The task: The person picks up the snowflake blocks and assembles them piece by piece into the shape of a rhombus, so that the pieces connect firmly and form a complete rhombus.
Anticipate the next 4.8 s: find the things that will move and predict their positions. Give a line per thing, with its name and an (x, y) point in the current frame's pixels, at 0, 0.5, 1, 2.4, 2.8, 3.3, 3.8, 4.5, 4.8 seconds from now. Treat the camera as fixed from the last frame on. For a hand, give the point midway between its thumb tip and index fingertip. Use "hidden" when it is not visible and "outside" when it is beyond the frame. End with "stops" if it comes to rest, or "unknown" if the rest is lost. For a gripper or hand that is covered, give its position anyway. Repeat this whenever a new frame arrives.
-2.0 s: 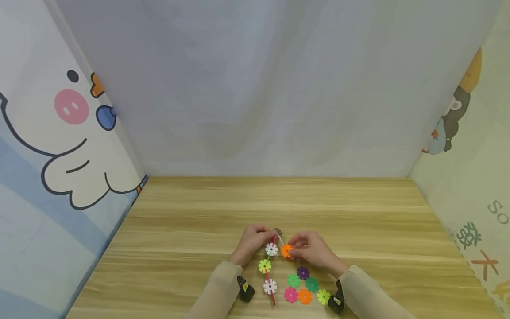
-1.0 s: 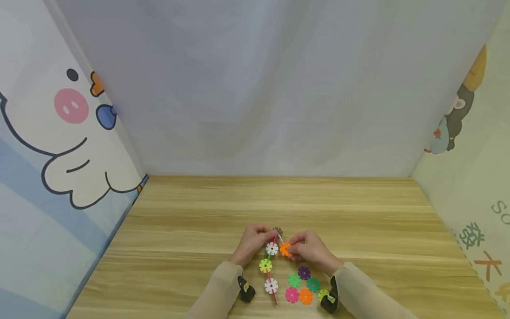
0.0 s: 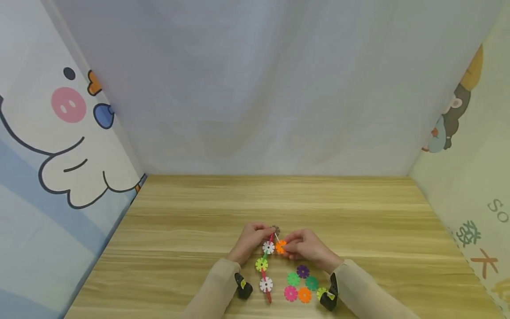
multicolored chain of snowflake blocks: (266, 254) (267, 251) (272, 248) (291, 246) stops
orange snowflake block: (281, 247) (280, 240) (281, 233) (287, 229) (286, 231) stops
right hand: (279, 240) (278, 234) (280, 226) (282, 220) (282, 221) (281, 222) (285, 220) (298, 239) (299, 253)

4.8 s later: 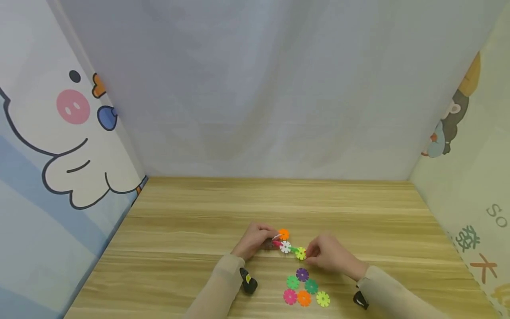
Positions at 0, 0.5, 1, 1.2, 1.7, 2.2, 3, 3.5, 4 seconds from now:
purple snowflake block: (302, 275) (301, 274) (303, 272) (304, 271) (304, 271) (305, 269) (307, 264) (303, 236) (295, 230)
right hand: (299, 255) (296, 268) (297, 267) (297, 266) (298, 266) (298, 265) (301, 254) (298, 230) (291, 225)

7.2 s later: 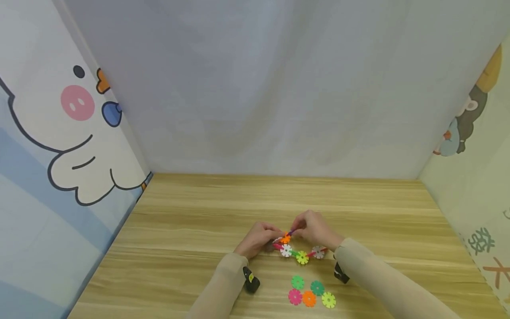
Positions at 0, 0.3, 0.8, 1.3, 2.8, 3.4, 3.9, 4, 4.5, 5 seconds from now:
teal green snowflake block: (317, 288) (317, 288) (317, 288) (317, 288) (317, 288) (317, 287) (317, 286) (318, 285) (319, 280) (317, 261)
right hand: (286, 229) (287, 228) (293, 229) (299, 241) (307, 279) (309, 280) (310, 278) (310, 278) (312, 269) (310, 251)

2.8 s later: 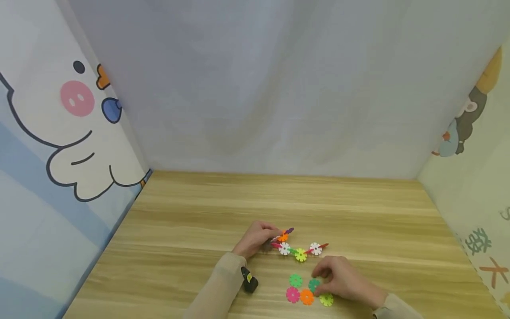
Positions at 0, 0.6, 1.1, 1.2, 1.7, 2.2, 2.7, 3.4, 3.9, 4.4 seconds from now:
teal green snowflake block: (315, 285) (315, 285) (315, 284) (316, 283) (318, 278) (315, 260) (308, 233) (299, 228) stops
right hand: (306, 277) (307, 278) (308, 277) (308, 276) (311, 267) (309, 250) (301, 224) (295, 220) stops

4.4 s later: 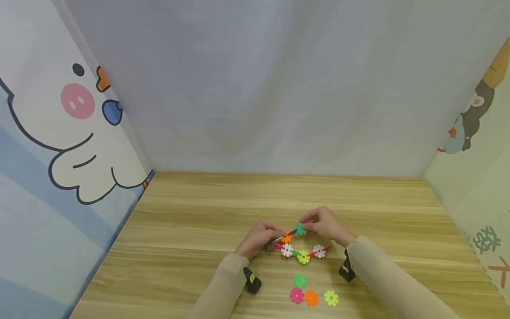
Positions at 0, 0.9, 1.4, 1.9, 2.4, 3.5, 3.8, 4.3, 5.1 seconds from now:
teal green snowflake block: (300, 229) (300, 231) (298, 231) (294, 230) (290, 231) stops
right hand: (296, 221) (294, 224) (292, 222) (288, 220) (284, 220) (298, 228) (301, 238) (307, 253) (314, 274)

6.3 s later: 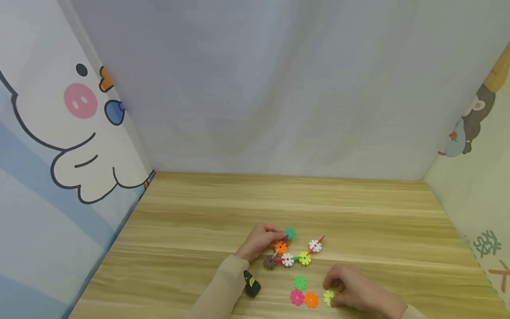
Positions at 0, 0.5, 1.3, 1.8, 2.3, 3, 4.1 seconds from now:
neon yellow snowflake block: (329, 298) (329, 297) (329, 292) (323, 265) (312, 242) (302, 232) (298, 231)
right hand: (320, 288) (319, 289) (320, 286) (314, 259) (304, 236) (297, 227) (293, 228)

